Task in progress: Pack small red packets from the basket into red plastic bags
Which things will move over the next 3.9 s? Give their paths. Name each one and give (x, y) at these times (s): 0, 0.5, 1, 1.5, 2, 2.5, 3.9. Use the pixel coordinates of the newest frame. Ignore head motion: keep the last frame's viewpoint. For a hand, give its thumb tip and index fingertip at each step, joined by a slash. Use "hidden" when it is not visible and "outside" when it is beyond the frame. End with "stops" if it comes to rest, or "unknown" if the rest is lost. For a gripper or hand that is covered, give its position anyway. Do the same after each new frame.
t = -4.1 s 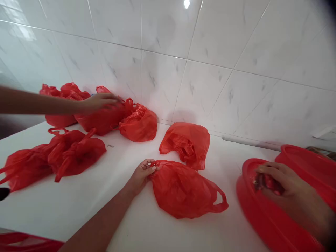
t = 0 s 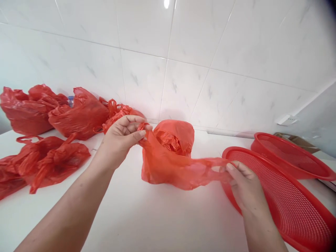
red plastic bag: (176, 167) (178, 181) (171, 178) (169, 177) (163, 183) (164, 188) (165, 191)
left hand: (146, 132)/(142, 121) (132, 172)/(117, 137) (157, 179)/(157, 174) (155, 157)/(161, 159) (151, 158)/(154, 167) (156, 161)/(155, 168) (159, 167)/(161, 171)
right hand: (233, 164)/(232, 168) (217, 189)/(224, 165) (193, 179)/(193, 166) (194, 153)/(193, 156) (172, 163)/(167, 161) (174, 160)/(171, 165) (172, 163)/(166, 166)

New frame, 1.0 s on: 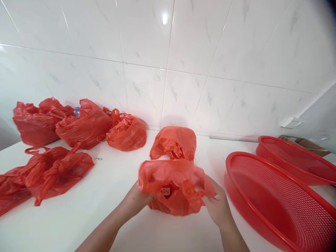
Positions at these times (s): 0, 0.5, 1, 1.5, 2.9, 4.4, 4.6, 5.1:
red plastic bag: (174, 188) (173, 185) (165, 191) (167, 196) (168, 199) (173, 171) (169, 173) (151, 173)
left hand: (160, 188)/(160, 183) (158, 165)/(164, 167) (153, 167)/(157, 175) (158, 169)/(158, 177) (162, 175)/(164, 180) (141, 164)/(142, 164) (144, 166)/(145, 158) (139, 180)/(150, 173)
right hand: (197, 188)/(196, 174) (196, 161)/(196, 163) (175, 171)/(170, 169) (177, 168)/(174, 174) (174, 172)/(169, 175) (195, 165)/(196, 162) (187, 168)/(187, 165) (176, 173)/(173, 172)

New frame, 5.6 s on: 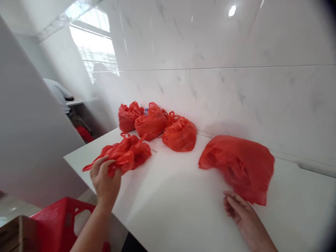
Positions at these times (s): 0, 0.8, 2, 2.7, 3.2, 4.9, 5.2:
red plastic bag: (113, 162) (130, 174) stops
red plastic bag: hidden hidden hidden (250, 211) (214, 238) (242, 220) (225, 222)
left hand: (120, 166)/(117, 161) (177, 175)/(180, 167) (231, 159)/(230, 150) (282, 251)/outside (216, 212)/(209, 209) (200, 182)/(197, 173) (196, 200)/(196, 177)
right hand: (228, 198)/(224, 194) (234, 183)/(236, 169) unknown

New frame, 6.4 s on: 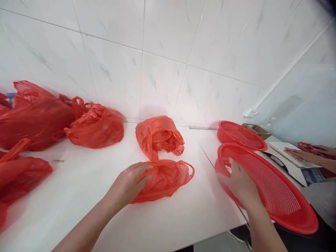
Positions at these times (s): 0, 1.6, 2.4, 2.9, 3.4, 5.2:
red plastic bag: (160, 180) (154, 187) (152, 182) (151, 182) (151, 182) (154, 182)
red packet with colorful print: (228, 167) hidden (150, 181) stops
left hand: (148, 176)/(153, 170) (126, 178)/(126, 176) (127, 172)/(126, 178) (128, 176)/(128, 179) (129, 177)/(129, 179) (129, 181)/(131, 173)

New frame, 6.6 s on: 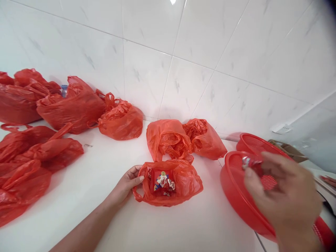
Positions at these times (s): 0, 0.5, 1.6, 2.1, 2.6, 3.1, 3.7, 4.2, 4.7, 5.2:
red plastic bag: (169, 183) (164, 185) (182, 188) (168, 190) (166, 186) (166, 186) (172, 185) (170, 184) (153, 192) (45, 168)
small red packet with silver end: (251, 163) (183, 181) hidden hidden hidden hidden hidden hidden hidden hidden
left hand: (145, 176)/(147, 169) (143, 179)/(145, 171) (185, 149)/(193, 138) (168, 160)/(173, 155) (160, 159)/(160, 162) (157, 167)/(160, 168) (166, 214)/(168, 222) (168, 207)/(165, 174) (135, 198)/(149, 189) (66, 178)/(57, 160)
right hand: (240, 168)/(245, 158) (193, 180)/(189, 167) (206, 152)/(194, 144) (175, 147)/(172, 160) (168, 162)/(162, 165) (172, 162)/(165, 155) (185, 155)/(180, 152) (185, 154)/(180, 159) (183, 157)/(181, 160) (181, 157)/(179, 160)

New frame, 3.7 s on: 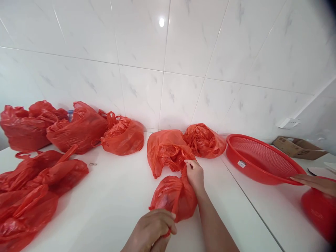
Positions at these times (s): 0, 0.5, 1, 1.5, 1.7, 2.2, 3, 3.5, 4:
red plastic bag: (174, 198) (173, 198) (157, 208) (53, 192) (68, 186) (55, 177) (52, 182) stops
red plastic bag: hidden hidden hidden hidden hidden hidden hidden (179, 173) (178, 187)
left hand: (170, 232)/(172, 241) (174, 223)/(167, 187) (139, 216)/(153, 205) (72, 200)/(63, 182) (73, 201)/(63, 187) (57, 189)/(48, 179) (164, 177)/(172, 167) (165, 171)/(166, 159) (169, 179)/(164, 159)
right hand: (188, 164)/(183, 161) (187, 163)/(184, 168) (186, 166)/(185, 169) (184, 166)/(184, 170) (184, 166)/(184, 170) (183, 165)/(183, 172) (181, 166)/(181, 155) (183, 166)/(184, 171) (180, 166)/(182, 174)

